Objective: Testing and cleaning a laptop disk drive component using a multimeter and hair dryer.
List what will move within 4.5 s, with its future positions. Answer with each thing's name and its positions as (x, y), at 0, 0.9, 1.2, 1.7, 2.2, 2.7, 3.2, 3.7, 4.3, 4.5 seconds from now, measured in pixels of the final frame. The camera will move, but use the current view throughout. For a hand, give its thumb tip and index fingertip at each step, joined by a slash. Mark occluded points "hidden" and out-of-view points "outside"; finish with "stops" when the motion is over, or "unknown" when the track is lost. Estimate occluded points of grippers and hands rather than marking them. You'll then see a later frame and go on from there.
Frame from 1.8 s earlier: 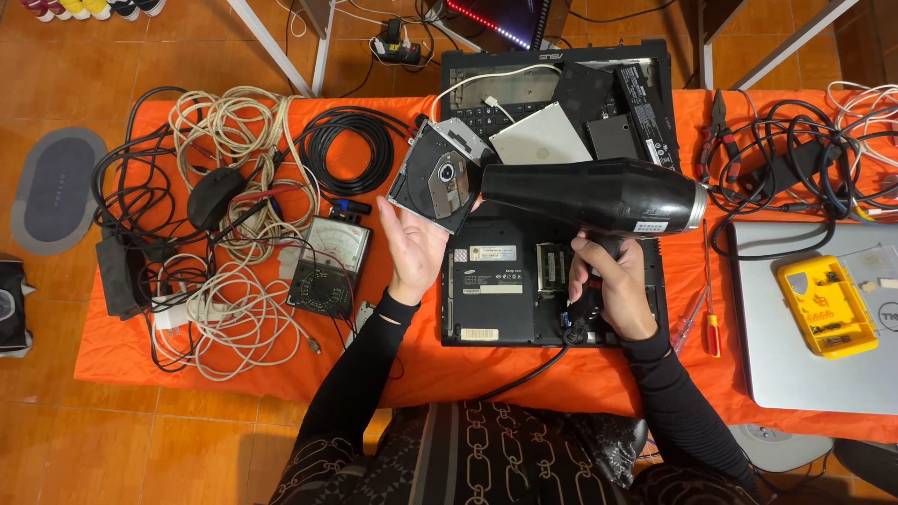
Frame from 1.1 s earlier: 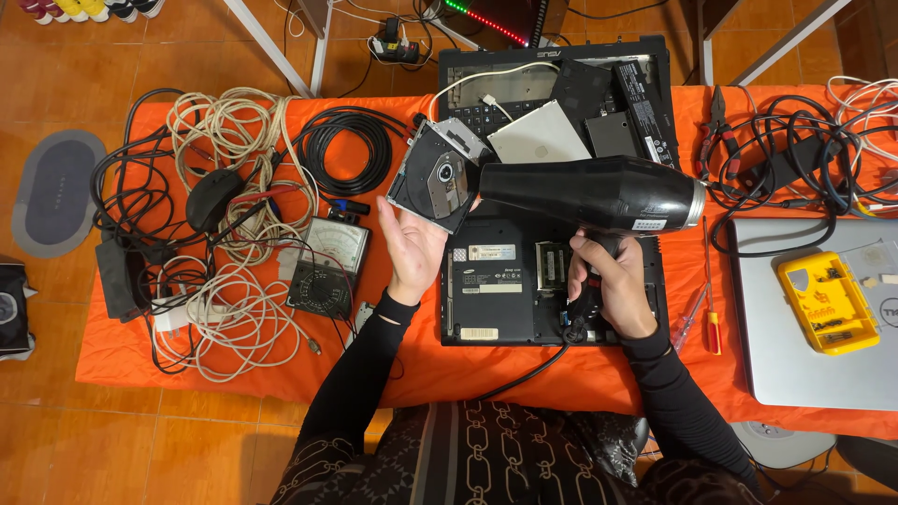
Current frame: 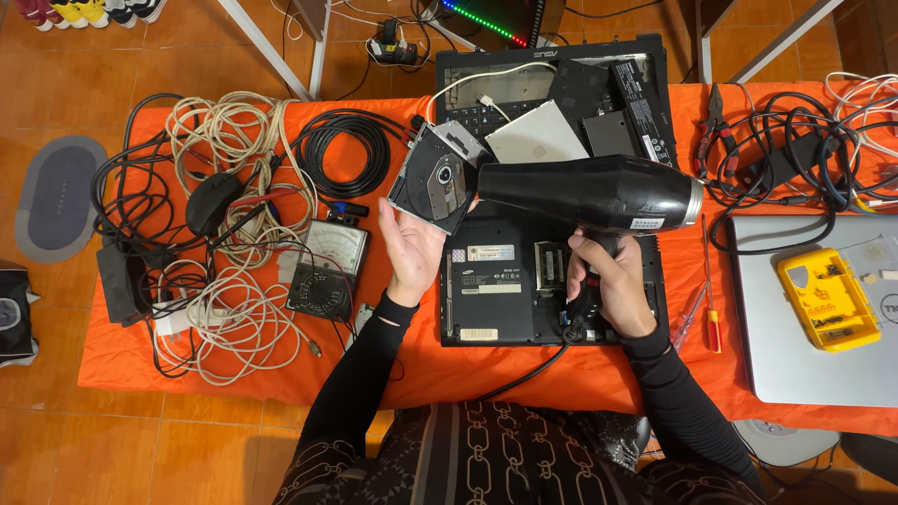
black and silver optical disc drive: (436, 177) (443, 179) (444, 181) (449, 183) (449, 184) (450, 184) (457, 185) (455, 183) (461, 184) (463, 184)
left hand: (380, 200)/(434, 167) (392, 200)/(443, 168) (393, 201)/(440, 168) (402, 203)/(452, 177) (403, 204)/(459, 183) (404, 205)/(458, 183) (431, 220)/(455, 203) (428, 219)/(448, 227) (433, 224)/(451, 203) (445, 224)/(463, 180)

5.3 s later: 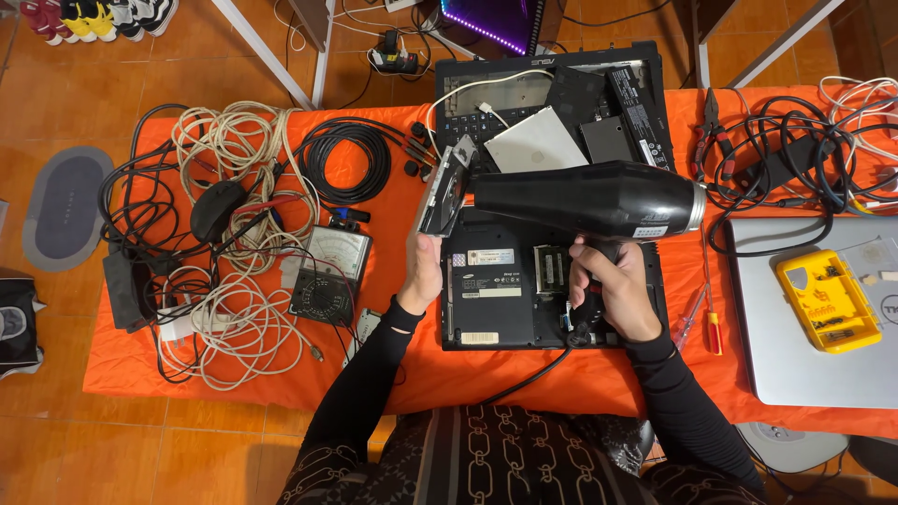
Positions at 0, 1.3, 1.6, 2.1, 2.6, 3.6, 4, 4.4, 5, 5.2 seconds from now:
black hair dryer: (598, 201) (573, 209) (576, 209) (584, 207) stops
black and silver optical disc drive: (446, 189) (426, 176) (426, 176) (432, 176) (432, 176) (425, 177) (420, 178) (424, 178) stops
left hand: (421, 241)/(450, 223) (408, 210)/(441, 196) (408, 210)/(443, 188) (417, 212)/(446, 194) (428, 218)/(454, 192) (439, 219)/(418, 174) (428, 214)/(412, 175) stops
right hand: (580, 251)/(573, 250) (562, 257)/(559, 258) (564, 257)/(562, 257) stops

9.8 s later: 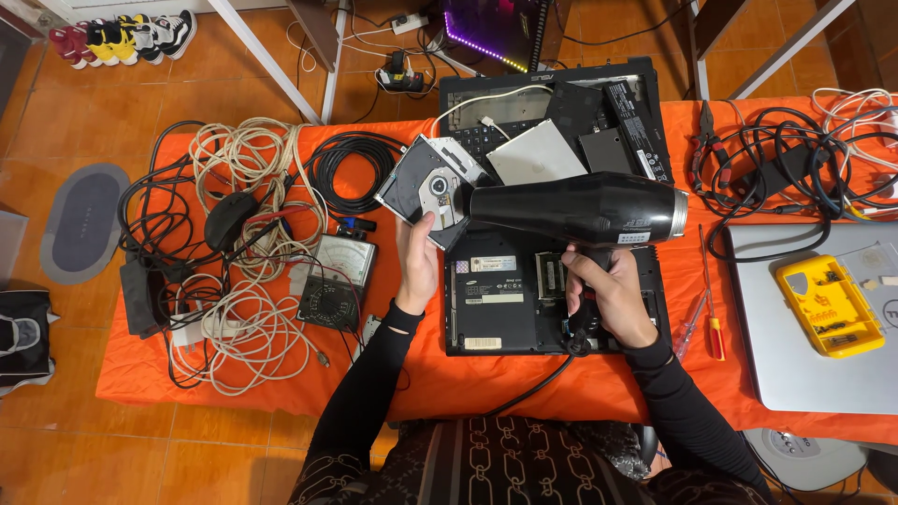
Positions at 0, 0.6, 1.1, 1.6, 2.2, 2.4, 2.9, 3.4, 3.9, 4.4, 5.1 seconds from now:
black hair dryer: (586, 210) (586, 210) (587, 209) (589, 209) (597, 206) (596, 206) (593, 206) (592, 207) (593, 205) (592, 206) (606, 204)
black and silver optical disc drive: (434, 189) (434, 189) (434, 190) (433, 190) (438, 192) (438, 192) (436, 193) (436, 195) (436, 195) (436, 195) (453, 200)
left hand: (426, 218)/(425, 191) (426, 218)/(425, 191) (426, 218)/(424, 190) (426, 218)/(425, 190) (434, 218)/(427, 188) (440, 215)/(435, 194) (448, 213)/(436, 191) (448, 210)/(431, 190) (447, 210)/(428, 189) (447, 209)/(427, 188) (455, 215)/(444, 187)

